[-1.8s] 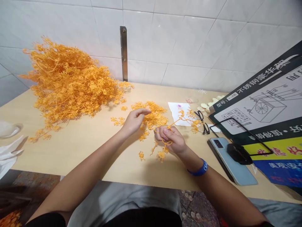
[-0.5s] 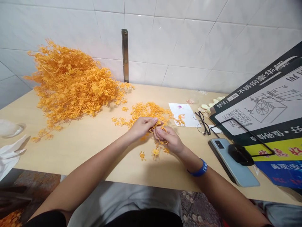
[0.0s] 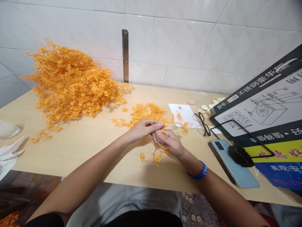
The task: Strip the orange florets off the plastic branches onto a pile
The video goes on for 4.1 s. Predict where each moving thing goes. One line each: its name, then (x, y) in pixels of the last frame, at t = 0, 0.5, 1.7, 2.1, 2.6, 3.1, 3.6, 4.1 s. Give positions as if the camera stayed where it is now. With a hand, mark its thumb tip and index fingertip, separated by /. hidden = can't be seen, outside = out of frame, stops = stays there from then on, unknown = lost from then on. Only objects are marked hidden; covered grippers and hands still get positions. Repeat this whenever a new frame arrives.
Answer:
orange plastic flower branch: (164, 131) (178, 129) (187, 134) (191, 136) (203, 134) (187, 139) (184, 133) (191, 127)
left hand: (166, 125)/(162, 132) (145, 112)/(148, 111) unknown
right hand: (158, 133)/(165, 144) (164, 128)/(163, 140) (169, 121)/(165, 127) (170, 121)/(165, 127) (194, 113)/(182, 119) (172, 120)/(163, 124) (172, 122)/(161, 121) (171, 120)/(163, 109)

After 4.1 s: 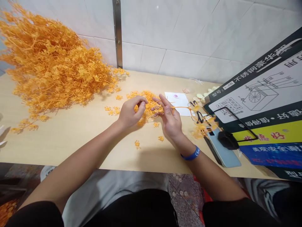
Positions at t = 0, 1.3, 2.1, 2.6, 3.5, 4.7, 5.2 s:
orange plastic flower branch: (186, 112) (180, 116) (162, 127) (156, 132) (155, 125) (167, 127) (153, 129)
left hand: (145, 103)/(149, 105) (135, 90)/(134, 95) (158, 103)/(161, 117) (164, 119)/(167, 116) (154, 115)/(149, 121) (159, 104)/(164, 100) (154, 99)/(157, 116)
right hand: (166, 105)/(158, 95) (161, 109)/(153, 115) (153, 135)/(165, 138) (148, 146)/(150, 151) (155, 111)/(156, 118) (167, 111)/(166, 119) (153, 116)/(151, 126)

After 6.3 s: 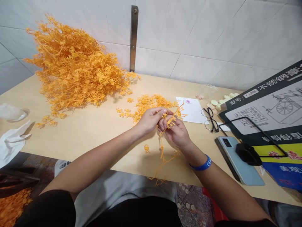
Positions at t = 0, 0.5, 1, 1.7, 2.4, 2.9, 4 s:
orange plastic flower branch: (164, 132) (169, 130) (165, 137) (169, 131) (172, 139) (163, 136) (161, 139)
left hand: (169, 110)/(174, 115) (159, 103)/(166, 107) (161, 104)/(161, 114) (171, 103)/(174, 114) (161, 105)/(163, 99) (156, 99)/(158, 111) (153, 104)/(155, 113)
right hand: (168, 121)/(167, 128) (172, 121)/(172, 128) (165, 129)/(164, 135) (169, 120)/(170, 132) (174, 113)/(177, 128) (159, 120)/(161, 132) (160, 122)/(159, 133)

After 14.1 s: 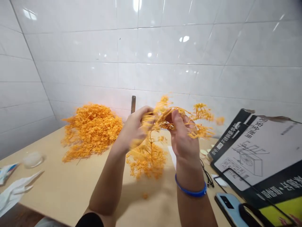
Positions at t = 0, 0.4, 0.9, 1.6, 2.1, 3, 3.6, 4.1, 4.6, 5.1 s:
orange plastic flower branch: (170, 120) (165, 118) (170, 119) (165, 123) (171, 122) (170, 120) (172, 119) (173, 121) (170, 127) (168, 128)
left hand: (159, 117)/(160, 119) (147, 131)/(150, 114) (143, 115)/(150, 115) (149, 124)/(150, 130) (160, 128)/(161, 123) (152, 115)/(149, 116) (152, 110)/(147, 116) (154, 110)/(152, 116) (149, 108)/(149, 114) (147, 105)/(151, 111)
right hand: (173, 111)/(164, 113) (163, 117)/(161, 112) (161, 116)/(162, 119) (150, 118)/(149, 117) (157, 121)/(156, 119) (154, 117)/(155, 112) (164, 114)/(167, 125) (161, 114)/(160, 120) (152, 122)/(154, 124) (155, 119)/(152, 125)

